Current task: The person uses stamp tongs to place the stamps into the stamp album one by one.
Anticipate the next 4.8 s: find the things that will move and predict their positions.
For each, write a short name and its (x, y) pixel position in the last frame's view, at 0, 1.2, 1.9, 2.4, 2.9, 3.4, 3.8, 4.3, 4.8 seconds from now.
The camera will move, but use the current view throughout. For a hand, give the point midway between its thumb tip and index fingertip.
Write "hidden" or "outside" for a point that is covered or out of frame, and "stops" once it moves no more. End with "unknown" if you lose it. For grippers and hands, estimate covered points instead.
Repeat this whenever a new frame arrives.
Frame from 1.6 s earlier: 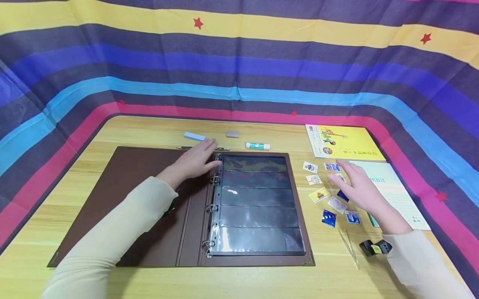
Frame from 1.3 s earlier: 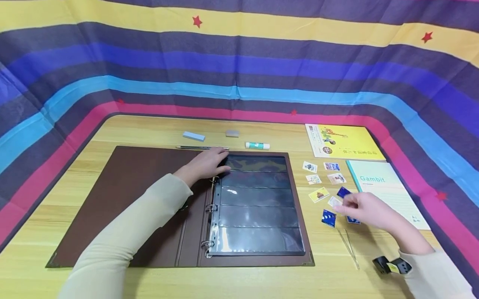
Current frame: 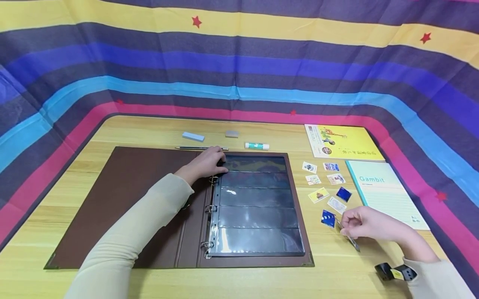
metal stamp tongs: (348, 235) (341, 182) (334, 175) (333, 169) (322, 160) (316, 158) (316, 158) (312, 149) (294, 143)
white stamp with dark picture: (309, 167) (309, 167) (309, 167) (309, 167) (309, 167) (309, 167) (308, 168) (299, 158) (279, 152)
right hand: (348, 236) (339, 185) (332, 178) (330, 172) (317, 160) (312, 158) (316, 158) (312, 148) (293, 143)

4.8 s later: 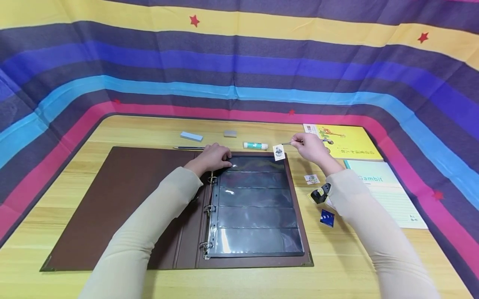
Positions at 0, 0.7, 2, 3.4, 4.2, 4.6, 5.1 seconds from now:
metal stamp tongs: (293, 143) (268, 142) (251, 147) (252, 152) (339, 157) (348, 168) (344, 171)
white stamp with dark picture: (278, 152) (253, 149) (237, 155) (236, 164) stops
right hand: (292, 143) (266, 141) (249, 148) (252, 148) (337, 158) (350, 171) (349, 175)

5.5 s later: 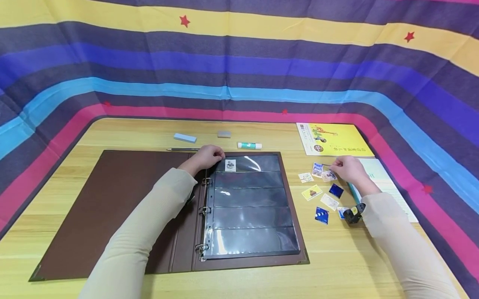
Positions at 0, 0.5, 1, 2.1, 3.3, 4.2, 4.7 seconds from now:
metal stamp tongs: (334, 165) (318, 149) (280, 141) (255, 153) (295, 148) (323, 178) (313, 170)
blue and red patterned stamp: (317, 169) (302, 155) (264, 147) (242, 163) stops
right hand: (335, 169) (319, 152) (280, 143) (255, 153) (293, 149) (323, 180) (312, 172)

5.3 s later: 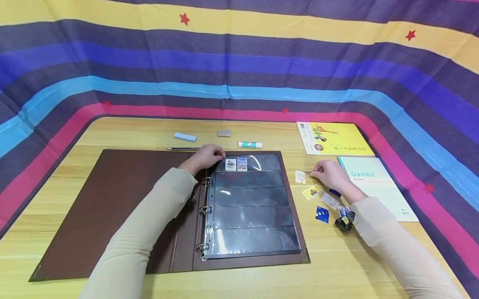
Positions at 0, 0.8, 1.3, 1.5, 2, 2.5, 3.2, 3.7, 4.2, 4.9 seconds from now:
metal stamp tongs: (314, 172) (281, 141) (270, 147) (268, 150) (266, 153) (274, 146) (335, 162) (347, 178) (336, 177) (329, 162)
cream stamp with faint pattern: (300, 177) (266, 147) (255, 154) (256, 158) (256, 163) stops
right hand: (314, 174) (281, 142) (268, 147) (266, 150) (266, 154) (272, 147) (332, 164) (347, 181) (333, 179) (327, 166)

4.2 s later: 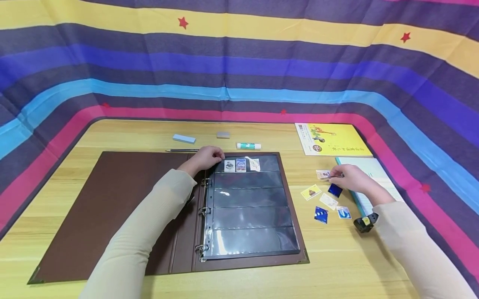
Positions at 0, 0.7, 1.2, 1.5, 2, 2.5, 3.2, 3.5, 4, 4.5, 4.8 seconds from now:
metal stamp tongs: (334, 177) (327, 163) (328, 161) (323, 151) (283, 136) (274, 141) (280, 147) (280, 150) (278, 153) (285, 149) (295, 155)
pale pink stamp with figure: (324, 174) (322, 174) (318, 172) (310, 161) (269, 144) (259, 149) (266, 155) (267, 161) stops
right hand: (331, 179) (325, 166) (328, 162) (322, 151) (283, 136) (273, 141) (278, 147) (279, 150) (278, 152) (284, 150) (293, 156)

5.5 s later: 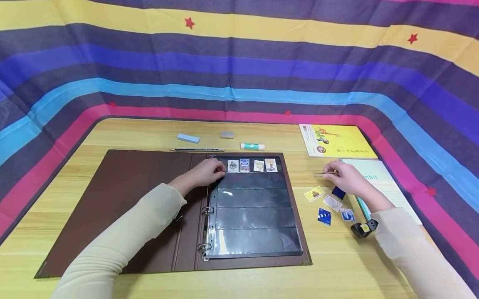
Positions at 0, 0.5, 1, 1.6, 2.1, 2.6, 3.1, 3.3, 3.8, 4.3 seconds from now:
metal stamp tongs: (326, 174) (330, 183) (330, 182) (299, 158) (260, 157) (252, 167) (250, 169) (250, 169) (285, 159) (346, 178)
yellow stamp: (314, 194) (314, 194) (314, 192) (280, 167) (243, 166) (236, 177) stops
right hand: (325, 175) (329, 184) (330, 183) (298, 159) (259, 160) (250, 170) (250, 170) (249, 170) (283, 161) (344, 180)

